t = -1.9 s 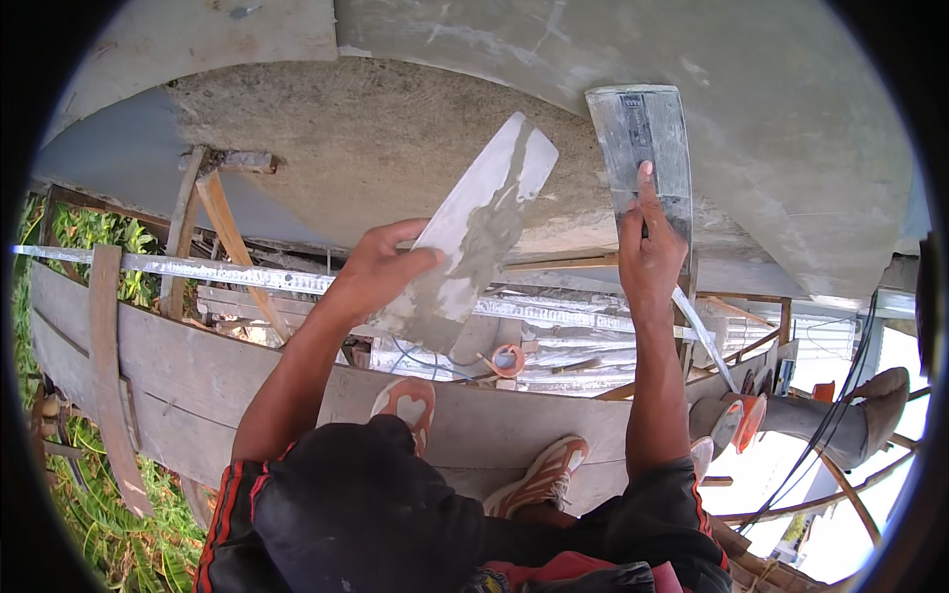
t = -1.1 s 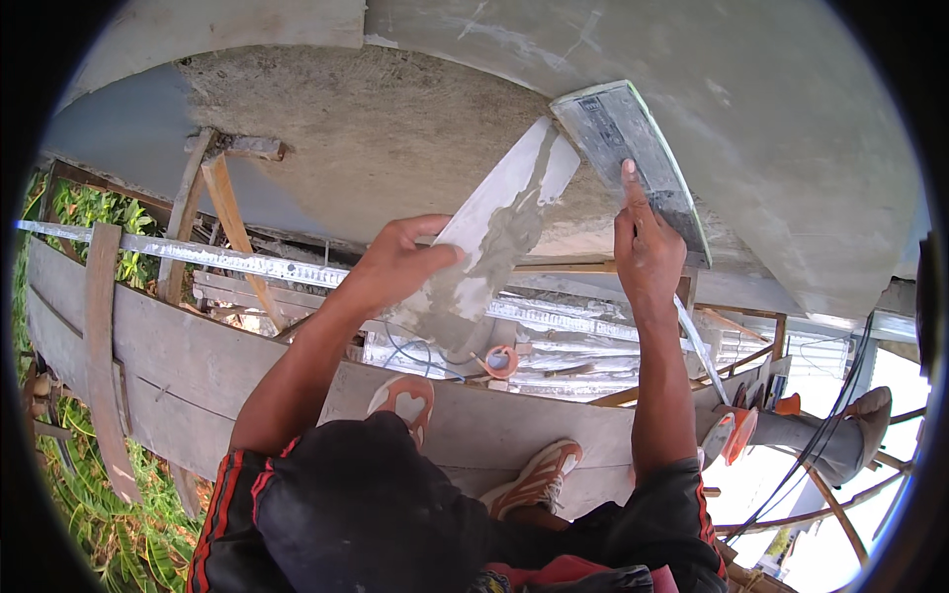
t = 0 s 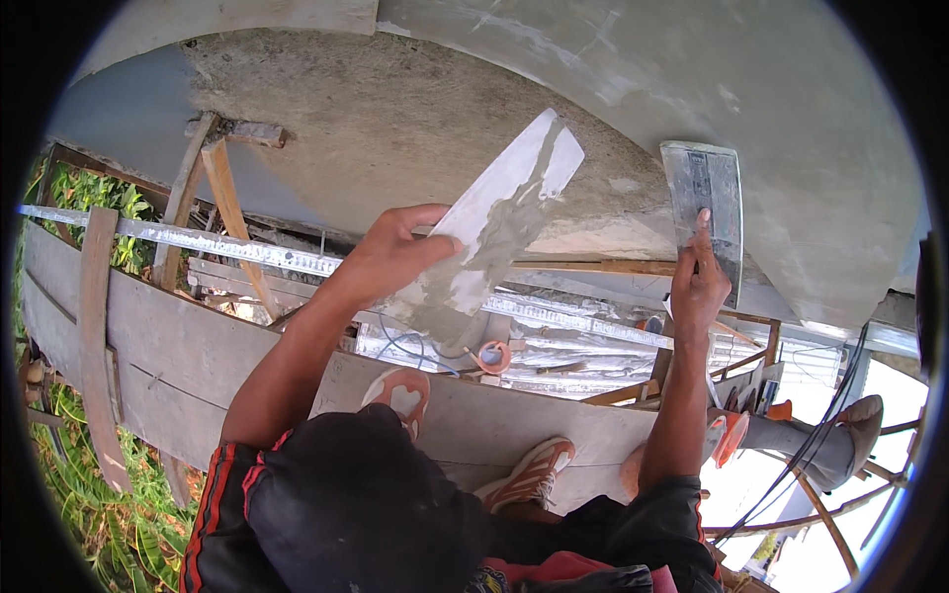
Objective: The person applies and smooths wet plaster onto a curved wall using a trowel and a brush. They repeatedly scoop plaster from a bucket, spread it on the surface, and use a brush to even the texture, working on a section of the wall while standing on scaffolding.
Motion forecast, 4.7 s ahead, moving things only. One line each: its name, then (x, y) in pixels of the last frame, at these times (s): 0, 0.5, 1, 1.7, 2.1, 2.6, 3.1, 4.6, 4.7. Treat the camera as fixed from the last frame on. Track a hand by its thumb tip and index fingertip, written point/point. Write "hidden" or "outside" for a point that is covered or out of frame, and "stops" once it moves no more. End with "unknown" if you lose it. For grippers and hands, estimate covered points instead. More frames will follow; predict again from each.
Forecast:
white mortar-smeared board: (492, 234) (487, 225) (488, 226) (476, 229) (483, 229) (487, 231) (481, 233) (437, 229) (442, 224)
gray float trowel with green edge: (704, 219) (695, 200) (690, 180) (653, 150) (621, 133) (630, 140) (672, 162) (641, 166) (669, 184)
left hand: (456, 245)/(465, 224) (455, 245)/(463, 220) (456, 243)/(462, 217) (447, 248)/(455, 222) (452, 249)/(462, 227) (454, 250)/(463, 227) (452, 254)/(458, 229) (418, 259)/(429, 239) (416, 256)/(427, 237)
right hand: (690, 243)/(702, 205) (682, 233)/(692, 190) (671, 216)/(685, 169) (647, 196)/(648, 143) (623, 184)/(616, 127) (634, 191)/(624, 138) (666, 203)/(667, 153) (613, 212)/(620, 153) (640, 230)/(651, 176)

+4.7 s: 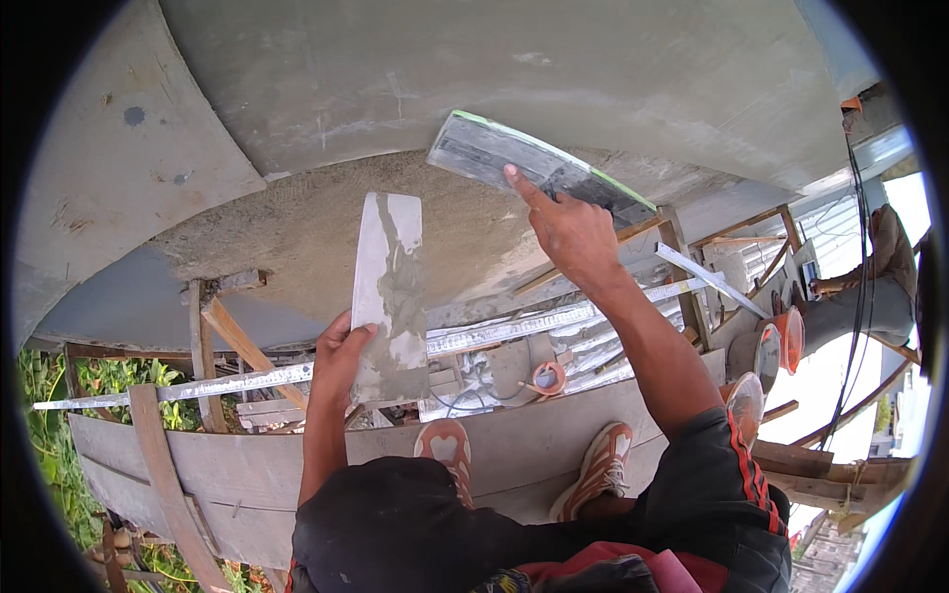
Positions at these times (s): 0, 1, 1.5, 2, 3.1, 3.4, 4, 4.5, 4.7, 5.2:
white mortar-smeared board: (389, 296) (522, 256) (527, 256) (524, 257) (697, 320) (732, 334) (745, 410) stops
gray float trowel with green edge: (537, 168) (684, 163) (688, 161) (715, 167) (770, 402) (782, 397) (752, 437) (748, 444) (751, 436) (751, 436)
left hand: (379, 329)/(384, 311) (496, 270)/(498, 254) (504, 265)/(504, 248) (502, 268)/(505, 252) (690, 314)/(684, 305) (733, 336)/(724, 327) (746, 421)/(739, 416) (700, 392)/(688, 383) (654, 376)/(647, 355) (673, 422)/(643, 421)
right hand: (539, 219)/(514, 173) (678, 193)/(663, 158) (684, 191)/(665, 160) (714, 202)/(697, 166) (774, 402)/(779, 399) (786, 400)/(793, 399) (759, 444)/(761, 438) (763, 447)/(763, 453) (789, 428)/(794, 433) (823, 365)/(816, 371)

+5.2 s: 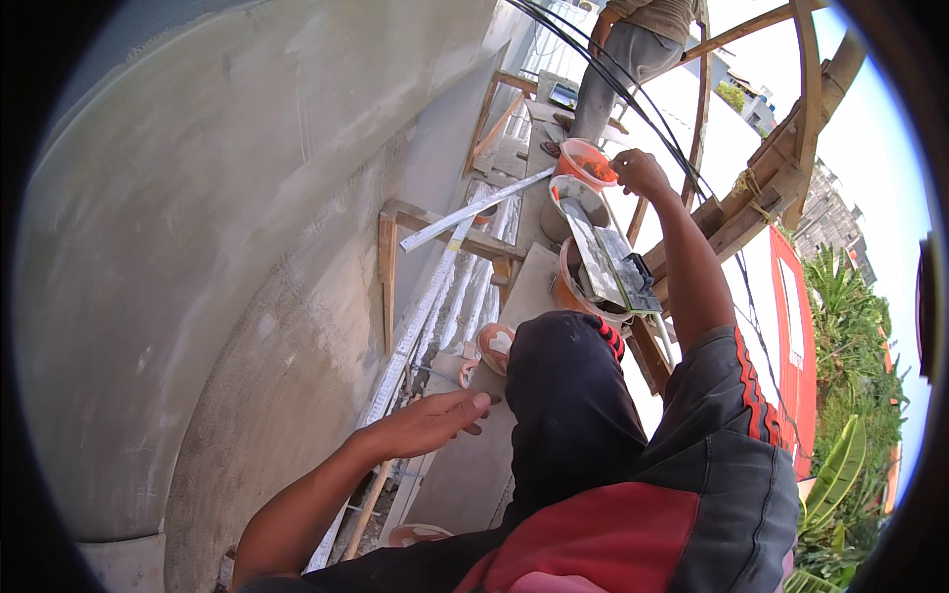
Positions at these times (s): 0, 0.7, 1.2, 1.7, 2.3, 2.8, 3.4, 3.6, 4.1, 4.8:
paintbrush with orange-tipped handle: (559, 200) (559, 200) (559, 200) (559, 200) (548, 216) (596, 167) (528, 177) (487, 185) (312, 238) (158, 468)
gray rectangular sponge: (575, 213) (576, 210) (595, 183) (573, 193) (581, 197) (581, 197) hidden hidden hidden hidden
left hand: (492, 405)/(491, 407) (351, 384)/(333, 373) (336, 420)/(316, 409) (339, 408)/(322, 395) (349, 430)/(318, 427) (407, 357)/(382, 356) (499, 345)/(475, 347) (500, 363)/(474, 364) (538, 401)/(514, 388) (523, 395)/(501, 382)
right hand: (613, 165)/(615, 174) (576, 239)/(586, 219) (602, 204)/(601, 194) (573, 220)/(568, 212) (549, 235)/(551, 226) (595, 176)/(590, 171) (595, 161)/(600, 162) (591, 140)/(595, 140) (319, 221)/(293, 213) (159, 480)/(145, 459)

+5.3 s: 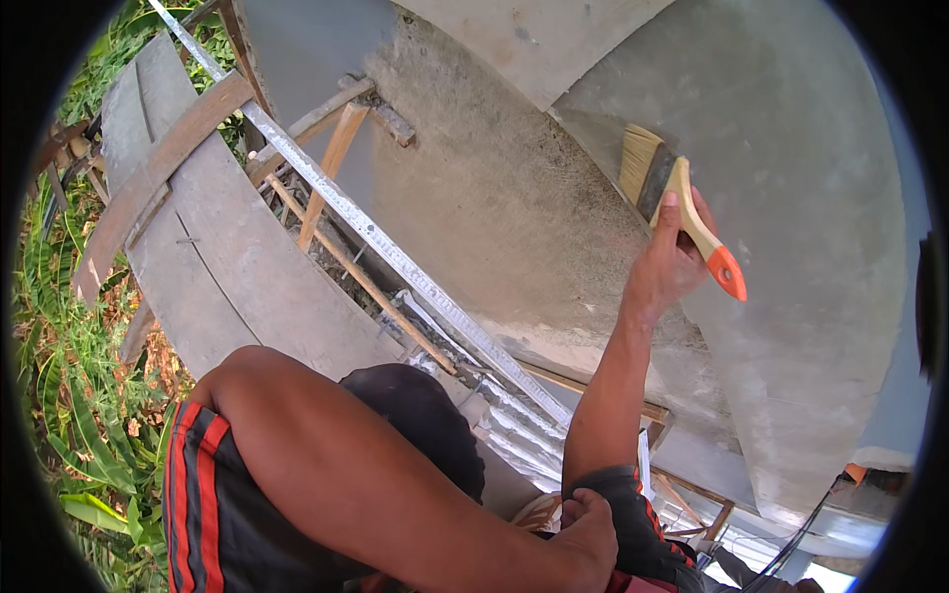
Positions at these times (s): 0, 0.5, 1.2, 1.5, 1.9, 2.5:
paintbrush with orange-tipped handle: (676, 199) (703, 264) (605, 222) (730, 357) (701, 296) (719, 348)
left hand: (538, 550)/(550, 534) (552, 562)/(547, 544) (559, 592)/(545, 568) (545, 590)/(537, 568) (554, 584)/(548, 566) (557, 569)/(568, 548)
right hand: (674, 203)/(692, 197) (682, 250)/(696, 244) (604, 226)/(623, 217) (708, 328)/(717, 323) (698, 304)/(704, 296) (720, 359)/(727, 351)

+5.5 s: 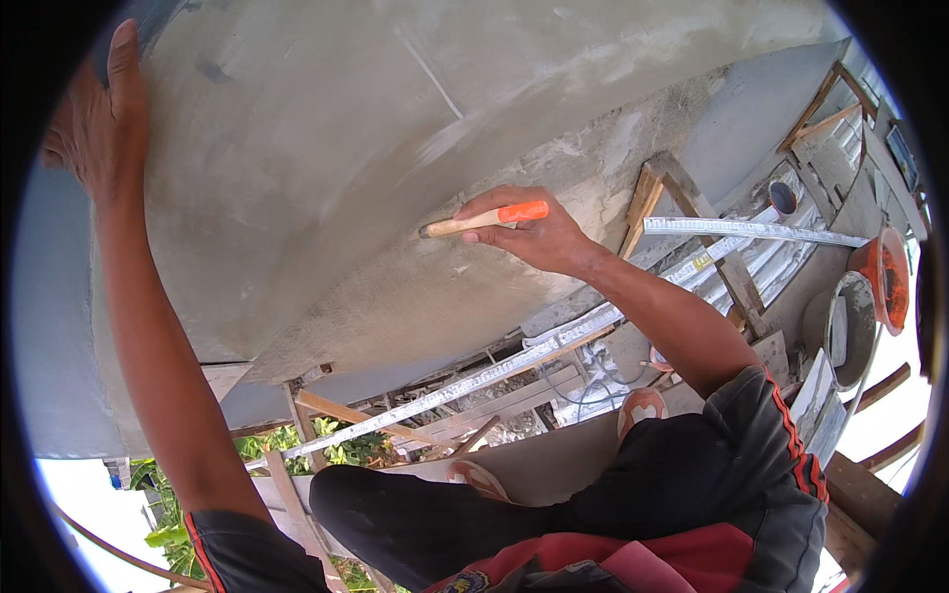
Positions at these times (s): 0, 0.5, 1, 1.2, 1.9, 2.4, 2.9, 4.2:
paintbrush with orange-tipped handle: (474, 221) (517, 189) (564, 155) (673, 83) (694, 90) (672, 98) (729, 62) (793, 83)
right hand: (485, 226)/(479, 207) (522, 194)/(517, 175) (571, 157)/(564, 139) (684, 90)/(674, 76) (704, 94)/(696, 76) (681, 102)/(669, 84) (735, 69)/(727, 56) (780, 83)/(787, 77)

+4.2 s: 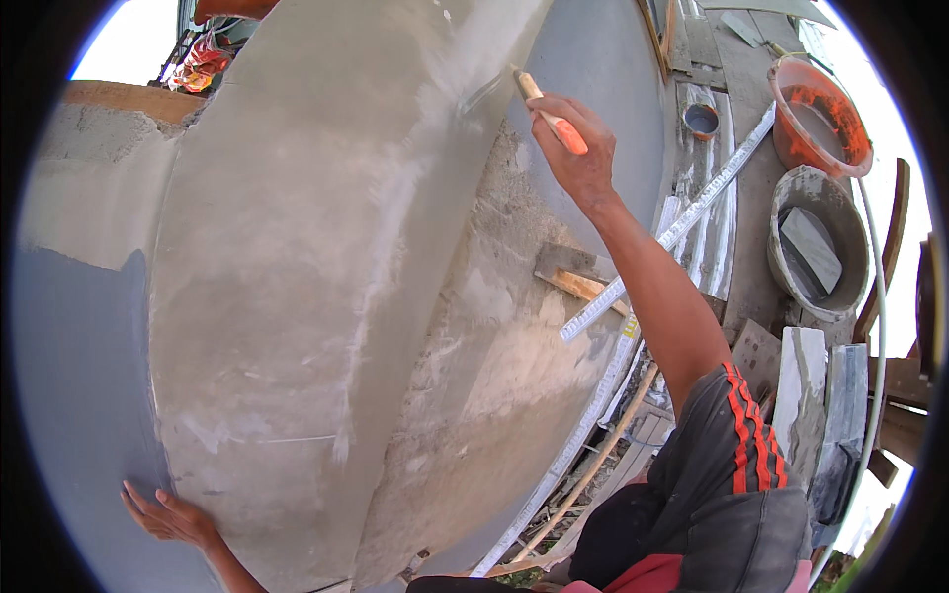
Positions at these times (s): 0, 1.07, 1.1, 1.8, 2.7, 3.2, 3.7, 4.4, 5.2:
paintbrush with orange-tipped handle: (543, 107) (547, 122) (557, 109) (490, 224) (458, 314) (428, 458) (580, 206) (590, 198) (501, 164)
right hand: (534, 123)/(531, 110) (536, 144)/(530, 133) (552, 124)/(547, 113) (496, 240)/(486, 232) (468, 329)/(454, 326) (452, 459)/(437, 461) (551, 222)/(559, 213) (563, 234)/(561, 221) (497, 188)/(494, 173)

